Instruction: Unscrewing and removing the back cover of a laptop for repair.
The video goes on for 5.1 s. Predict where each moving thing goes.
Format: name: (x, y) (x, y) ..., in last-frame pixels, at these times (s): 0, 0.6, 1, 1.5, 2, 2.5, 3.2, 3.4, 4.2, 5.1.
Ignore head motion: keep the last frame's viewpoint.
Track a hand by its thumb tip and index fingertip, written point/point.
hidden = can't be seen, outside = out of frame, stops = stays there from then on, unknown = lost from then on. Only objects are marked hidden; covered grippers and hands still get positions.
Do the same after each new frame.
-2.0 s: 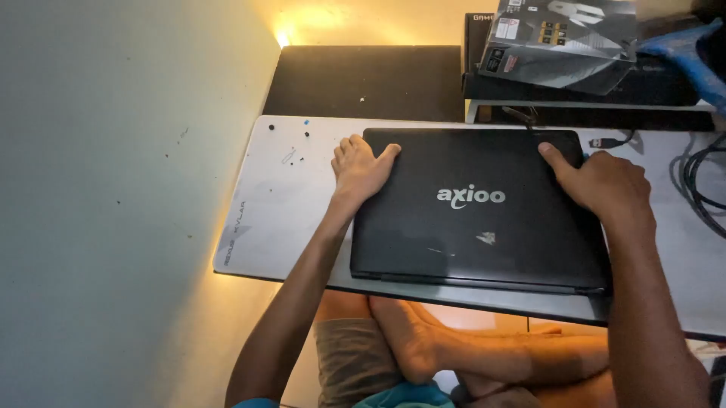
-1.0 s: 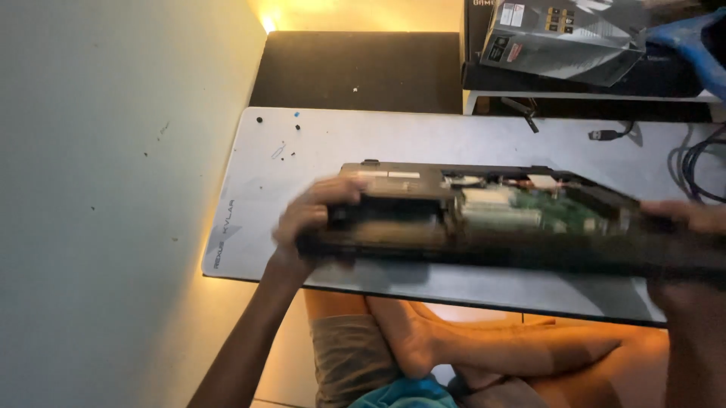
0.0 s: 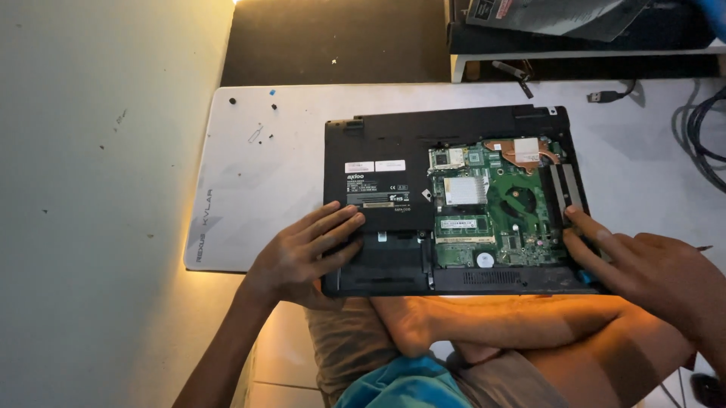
black Axioo laptop: (454, 202) (455, 201) (454, 202) (453, 200) (460, 197) (462, 200) (466, 197) (466, 195) (457, 181) (457, 181)
blue and black screwdriver: (588, 277) (591, 222) (593, 185) (595, 140) (581, 96) (570, 101) (626, 85) (516, 86) (468, 90) (452, 82)
left hand: (361, 300)/(361, 245) (358, 284)/(359, 242) (358, 287)/(357, 243) (389, 193)/(374, 138) (367, 108)/(375, 104) (381, 113)/(375, 103) (446, 114)/(445, 101) (447, 114)/(453, 98) (435, 112)/(441, 113) (447, 108)/(454, 105)
right hand: (625, 246)/(573, 235) (604, 235)/(568, 230) (595, 231)/(568, 236) (565, 158)/(575, 142) (557, 90)/(569, 101) (553, 99)/(556, 100) (633, 55)/(609, 70) (523, 59)/(507, 70) (482, 68)/(472, 75) (439, 100)/(439, 95)

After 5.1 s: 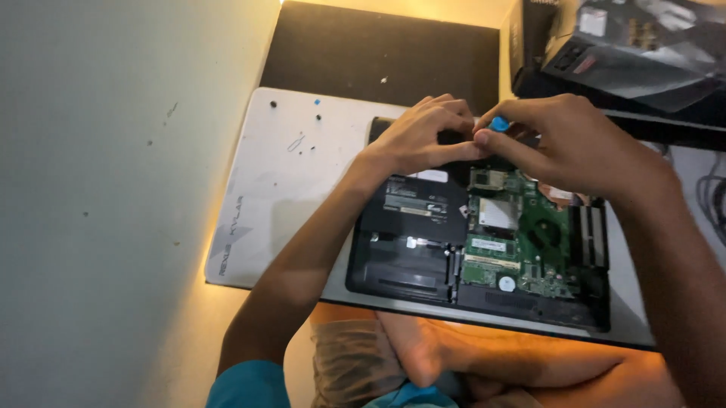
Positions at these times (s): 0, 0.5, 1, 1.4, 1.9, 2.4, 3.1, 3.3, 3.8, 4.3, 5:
blue and black screwdriver: (495, 128) (504, 135) (506, 126) (508, 119) (500, 108) (488, 113) (496, 123) (498, 125) (492, 124) stops
left hand: (485, 152)/(485, 147) (490, 171)/(486, 158) (490, 165)/(478, 154) (492, 163)/(491, 144) (478, 157)/(487, 135) (473, 150)/(470, 132) (473, 155)/(475, 143) (470, 153)/(473, 146) (465, 155)/(467, 140) (455, 158)/(471, 146) (454, 159)/(461, 153)
right hand: (480, 144)/(477, 137) (483, 138)/(529, 140) (475, 141)/(530, 146) (494, 128)/(543, 126) (491, 121)/(524, 128) (469, 115)/(508, 131) (490, 124)/(512, 126) (495, 135)/(490, 128) (464, 111)/(499, 120) (479, 116)/(474, 105) (470, 106)/(493, 103)

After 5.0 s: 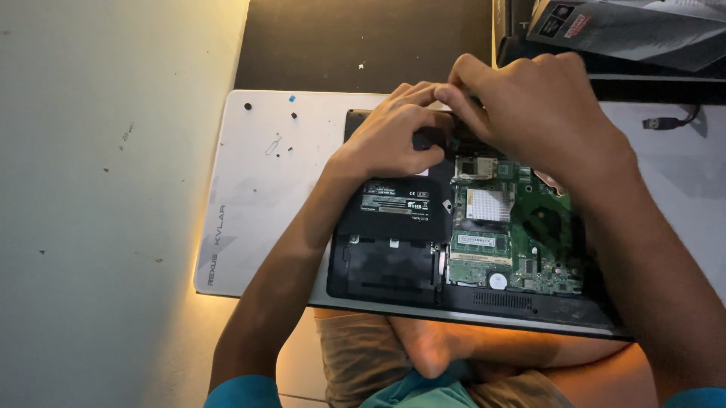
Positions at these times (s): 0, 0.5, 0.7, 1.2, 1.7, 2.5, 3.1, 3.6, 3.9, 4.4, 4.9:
right hand: (445, 92)/(474, 85) (464, 119)/(438, 110) (444, 102)/(471, 89) (461, 100)/(453, 86) (469, 122)/(459, 115) (466, 126)/(451, 95) (454, 105)/(469, 98) (464, 104)/(452, 89) (459, 112)/(445, 79) (451, 110)/(460, 96) (465, 120)/(450, 95)

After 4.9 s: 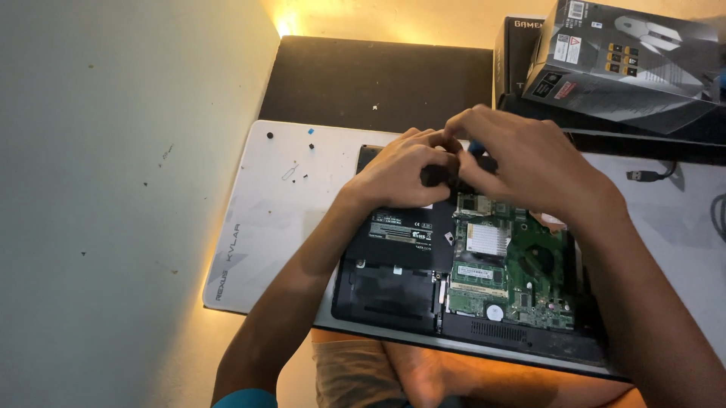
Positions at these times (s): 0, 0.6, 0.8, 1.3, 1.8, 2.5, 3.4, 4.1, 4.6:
blue and black screwdriver: (475, 152) (491, 150) (496, 148) (531, 149) (524, 155) (513, 159) (520, 149) (508, 157) (517, 152)
left hand: (447, 190)/(456, 176) (459, 190)/(449, 181) (458, 190)/(473, 155) (463, 192)/(461, 170) (454, 192)/(459, 173) (457, 192)/(456, 167) (470, 202)/(456, 173) (297, 166)/(295, 170) (304, 174)/(307, 171)
right hand: (464, 157)/(452, 135) (470, 157)/(466, 147) (473, 161)/(470, 150) (505, 160)/(507, 164) (503, 158)/(508, 163) (495, 158)/(498, 158) (497, 150)/(500, 152) (486, 156)/(492, 158) (498, 149)/(502, 152)

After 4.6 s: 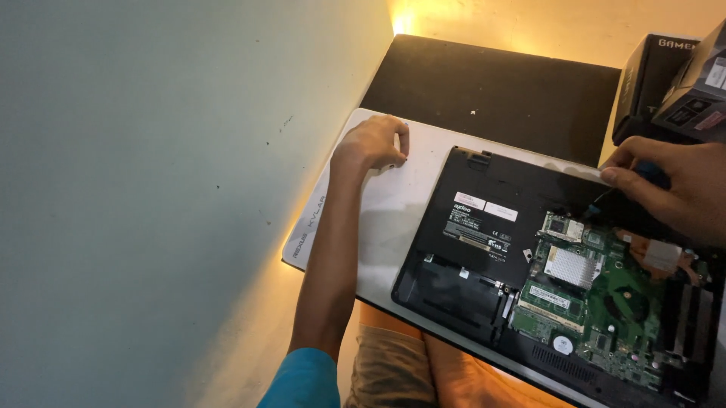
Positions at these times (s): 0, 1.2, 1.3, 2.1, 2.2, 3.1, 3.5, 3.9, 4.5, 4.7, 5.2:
black Axioo laptop: (549, 271) (549, 271) (549, 271) (549, 271) (549, 271) (549, 271) (543, 263) (541, 255) (542, 260) (548, 269) (548, 269)
blue and black screwdriver: (631, 178) (632, 183) (633, 185) (645, 182) (659, 179) (548, 169) (555, 167) (496, 132) (638, 199) (627, 200) (634, 206)
left hand: (399, 161)/(403, 158) (396, 143)/(389, 152) (397, 145)/(392, 152) (524, 174)/(512, 169) (558, 216)/(554, 209) (474, 122)/(490, 140) (453, 118)/(470, 125) (450, 117)/(467, 126) (507, 169)/(503, 167) (529, 216)/(558, 192) (510, 212)/(505, 182)
right hand: (608, 171)/(613, 175) (611, 176)/(616, 181) (610, 180)/(617, 186) (616, 183)/(621, 191) (632, 184)/(630, 185) (575, 140)/(555, 154) (556, 159)/(560, 153) (490, 132)/(500, 123) (651, 190)/(669, 190) (638, 191)/(652, 189) (649, 196)/(661, 197)

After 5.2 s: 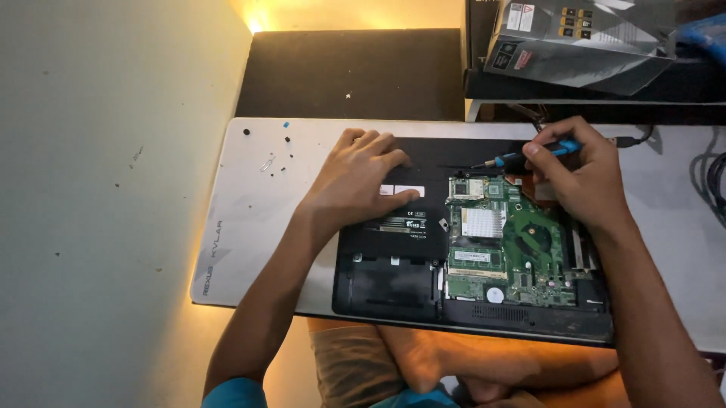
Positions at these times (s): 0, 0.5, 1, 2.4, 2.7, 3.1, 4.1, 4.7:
blue and black screwdriver: (521, 158) (519, 160) (517, 161) (517, 162) (483, 153) (427, 140) (406, 118) (404, 114)
left hand: (421, 195)/(408, 165) (428, 180)/(401, 157) (432, 172)/(407, 149) (427, 175)/(407, 154) (393, 173)/(391, 146) (381, 170)/(394, 150) (379, 173)/(391, 150) (388, 180)/(386, 171)
right hand: (529, 146)/(538, 144) (526, 150)/(534, 146) (526, 149)/(536, 146) (523, 153)/(532, 149) (484, 149)/(493, 134) (420, 139)/(421, 122) (399, 110)/(399, 89) (397, 118)/(392, 99)

